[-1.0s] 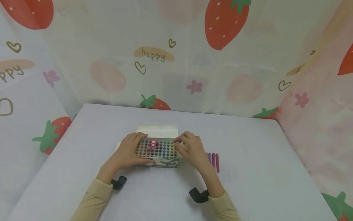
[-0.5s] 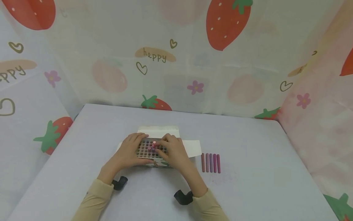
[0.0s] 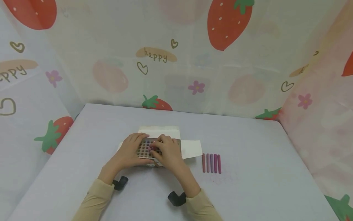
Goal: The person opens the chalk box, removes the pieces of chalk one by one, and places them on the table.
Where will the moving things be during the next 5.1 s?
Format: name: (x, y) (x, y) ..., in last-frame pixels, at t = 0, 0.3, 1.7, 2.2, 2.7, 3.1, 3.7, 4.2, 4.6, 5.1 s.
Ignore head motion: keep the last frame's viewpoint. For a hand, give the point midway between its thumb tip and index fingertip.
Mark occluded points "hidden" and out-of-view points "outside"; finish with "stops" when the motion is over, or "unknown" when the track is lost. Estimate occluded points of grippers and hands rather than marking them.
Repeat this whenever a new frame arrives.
mauve chalk stick: (151, 148) (151, 147) (154, 145) (160, 139) (175, 133) (187, 130) (201, 135) (211, 141) (217, 145) (220, 153)
right hand: (151, 147) (150, 146) (154, 140) (163, 134) (178, 128) (188, 125) (201, 129) (211, 133) (216, 136) (218, 143)

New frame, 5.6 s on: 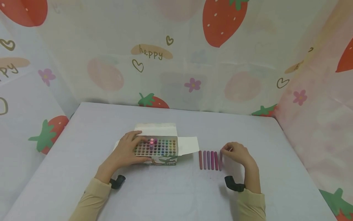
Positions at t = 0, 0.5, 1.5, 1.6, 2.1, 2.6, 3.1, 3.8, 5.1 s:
right hand: (216, 148) (216, 148) (215, 149) (215, 149) (215, 145) (211, 140) (205, 137) (195, 136) (159, 139)

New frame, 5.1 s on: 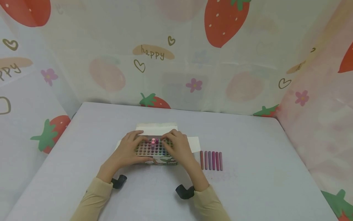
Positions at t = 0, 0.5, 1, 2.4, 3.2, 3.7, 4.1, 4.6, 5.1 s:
light pink chalk stick: (153, 140) (153, 140) (153, 140) (156, 138) (165, 137) (174, 139) (180, 140) (187, 139) (200, 140)
right hand: (161, 139) (154, 138) (153, 137) (156, 132) (166, 131) (173, 132) (180, 133) (189, 133) (201, 133)

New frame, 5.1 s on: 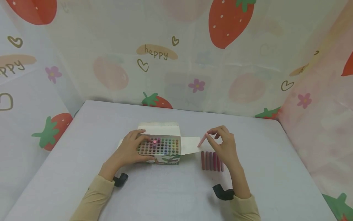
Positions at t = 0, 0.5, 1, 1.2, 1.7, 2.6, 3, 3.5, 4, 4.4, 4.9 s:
light pink chalk stick: (202, 141) (216, 143) (226, 154) (227, 156) (228, 161) stops
right hand: (203, 134) (216, 135) (223, 144) (223, 146) (222, 150) (220, 150) (220, 150) (221, 147) (220, 138) (216, 136) (205, 135)

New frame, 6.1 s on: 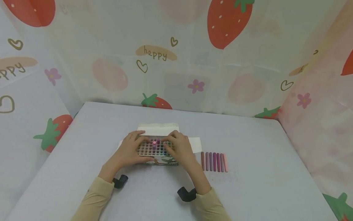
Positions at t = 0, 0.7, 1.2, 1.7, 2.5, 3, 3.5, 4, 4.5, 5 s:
bright pink chalk stick: (154, 143) (154, 143) (154, 141) (156, 137) (169, 136) (180, 136) (193, 138) (206, 140) (221, 146) (231, 155)
right hand: (162, 141) (154, 141) (154, 136) (157, 131) (169, 131) (180, 132) (192, 133) (205, 135) (218, 138) (226, 145)

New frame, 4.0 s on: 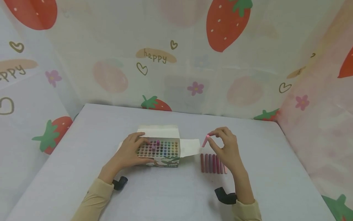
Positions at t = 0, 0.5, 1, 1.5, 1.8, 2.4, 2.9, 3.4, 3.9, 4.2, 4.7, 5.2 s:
bright pink chalk stick: (206, 141) (220, 147) (230, 156) (231, 163) (230, 164) (229, 164) (229, 164) (229, 165) stops
right hand: (205, 136) (218, 140) (226, 146) (225, 152) (225, 153) (223, 154) (223, 154) (224, 153) (222, 145) (219, 141) (208, 137) (190, 136)

